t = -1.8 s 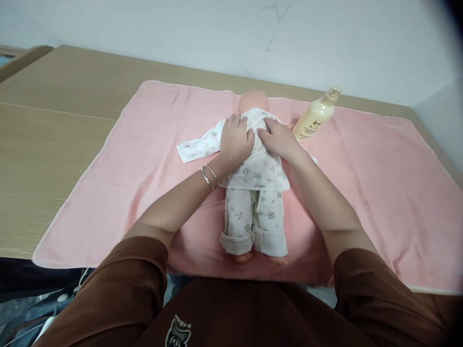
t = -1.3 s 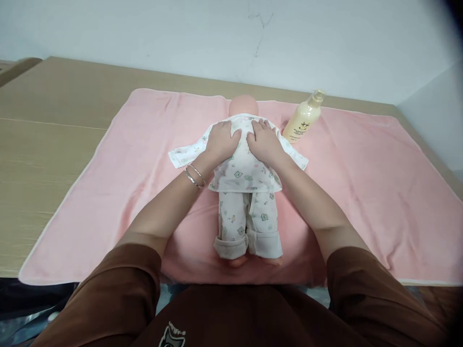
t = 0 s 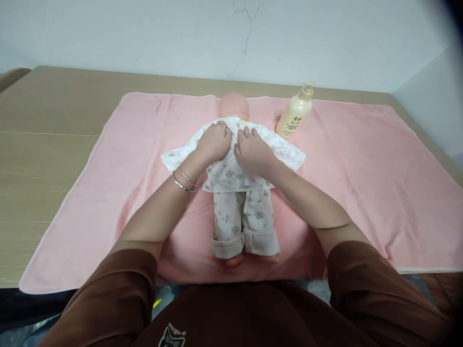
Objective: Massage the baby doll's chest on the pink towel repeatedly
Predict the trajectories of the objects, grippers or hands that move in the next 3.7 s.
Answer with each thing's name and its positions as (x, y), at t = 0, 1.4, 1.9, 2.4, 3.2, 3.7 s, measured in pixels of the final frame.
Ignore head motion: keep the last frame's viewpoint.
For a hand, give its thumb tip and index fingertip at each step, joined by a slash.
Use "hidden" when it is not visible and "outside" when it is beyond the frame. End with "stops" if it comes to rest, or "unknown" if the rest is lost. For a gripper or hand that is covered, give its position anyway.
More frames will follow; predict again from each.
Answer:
left hand: (228, 131)/(231, 133) (223, 127)/(223, 121) (179, 97)/(182, 87) (193, 91)/(198, 87) (222, 85)/(243, 91) (279, 56)/(281, 71)
right hand: (237, 143)/(234, 135) (239, 131)/(240, 118) (229, 141)/(221, 127) (229, 138)/(223, 127) (309, 90)/(301, 71) (316, 85)/(311, 64)

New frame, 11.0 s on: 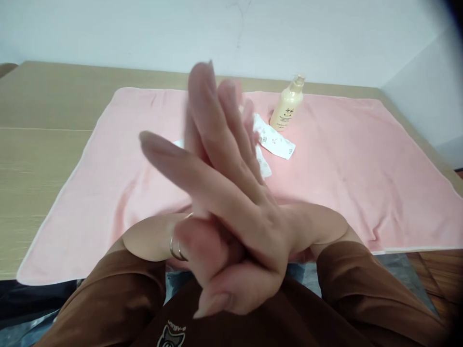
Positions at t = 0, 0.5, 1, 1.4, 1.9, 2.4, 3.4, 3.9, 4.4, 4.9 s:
baby doll in white patterned pajamas: (260, 159) (260, 159) (235, 164) (237, 164) stops

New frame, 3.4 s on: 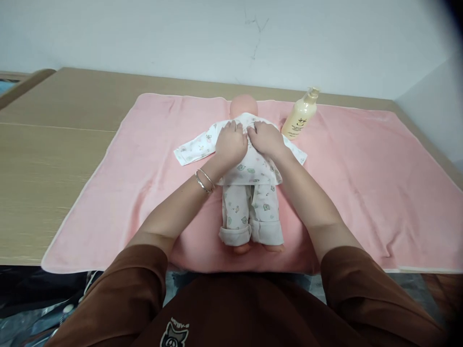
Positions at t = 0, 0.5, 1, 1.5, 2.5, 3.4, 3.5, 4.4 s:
right hand: (250, 127)/(252, 131) (249, 130)/(252, 140) (248, 133)/(251, 142) (249, 129)/(250, 132) (250, 130)/(251, 128) (248, 131)/(251, 133) (250, 131)/(252, 132) (248, 130)/(250, 128)

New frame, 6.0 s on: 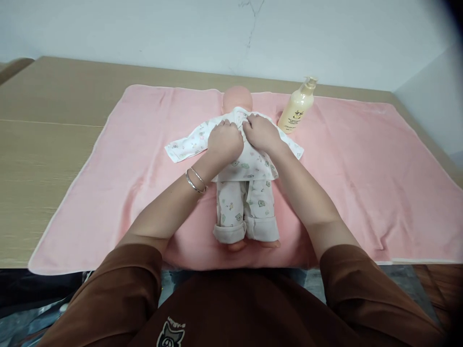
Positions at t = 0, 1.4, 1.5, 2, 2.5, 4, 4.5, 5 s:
left hand: (237, 132)/(236, 131) (232, 122)/(232, 119) (239, 127)/(236, 118) (237, 130)/(237, 124) (239, 120)/(235, 118) (231, 121)/(232, 117) (238, 95)/(234, 88) (287, 45)/(301, 70)
right hand: (246, 122)/(245, 127) (240, 128)/(236, 120) (243, 122)/(242, 114) (245, 123)/(243, 118) (240, 126)/(241, 117) (240, 121)/(232, 110) (297, 94)/(286, 69) (300, 88)/(301, 69)

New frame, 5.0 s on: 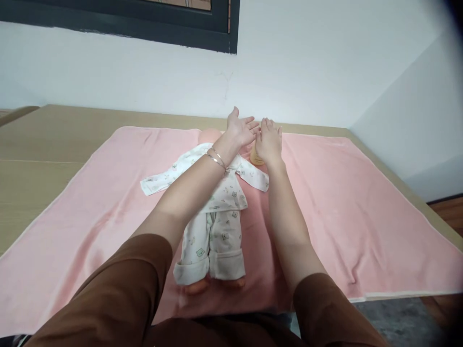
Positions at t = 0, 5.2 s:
right hand: (260, 132)/(260, 118) outside/(98, 241)

